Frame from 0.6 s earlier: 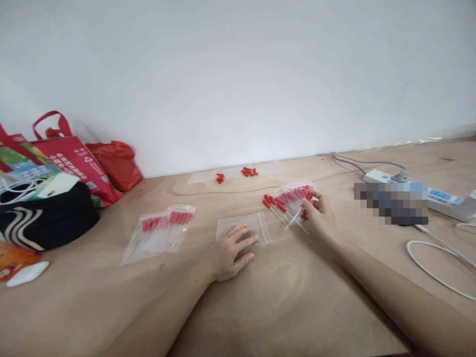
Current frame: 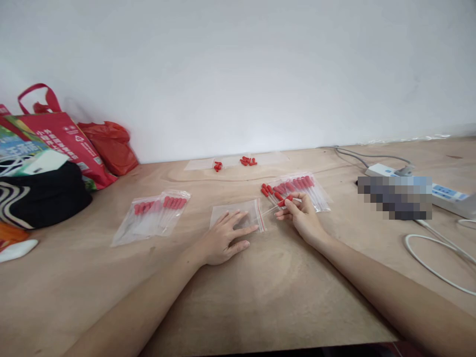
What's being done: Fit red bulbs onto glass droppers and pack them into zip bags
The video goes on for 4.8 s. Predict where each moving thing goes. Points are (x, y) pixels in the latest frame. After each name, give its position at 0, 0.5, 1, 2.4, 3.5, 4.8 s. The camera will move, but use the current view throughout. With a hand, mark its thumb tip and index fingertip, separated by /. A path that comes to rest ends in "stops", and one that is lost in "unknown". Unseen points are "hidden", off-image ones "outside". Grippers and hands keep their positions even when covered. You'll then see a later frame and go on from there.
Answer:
glass dropper with red bulb: (277, 206) (254, 222) (248, 224) (243, 221) stops
glass dropper with red bulb: hidden hidden hidden (286, 204) (241, 218) (241, 218)
glass dropper with red bulb: hidden hidden hidden hidden (279, 194) (260, 207)
left hand: (247, 244)/(259, 228) (248, 244)/(259, 222) (235, 230)/(243, 220) (238, 225)/(239, 203) (238, 226)/(244, 216) (236, 225)/(244, 213)
right hand: (285, 199)/(291, 197) (262, 218)/(268, 215) (260, 214)/(267, 225) (287, 193)/(293, 192) (275, 197)/(275, 195) (263, 209)/(267, 209)

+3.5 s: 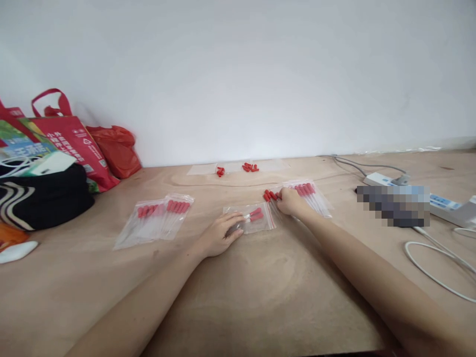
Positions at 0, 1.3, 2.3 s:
glass dropper with red bulb: (281, 200) (263, 212) (252, 220)
right hand: (278, 203)/(277, 201) (266, 214)/(270, 215) (266, 219)/(263, 219)

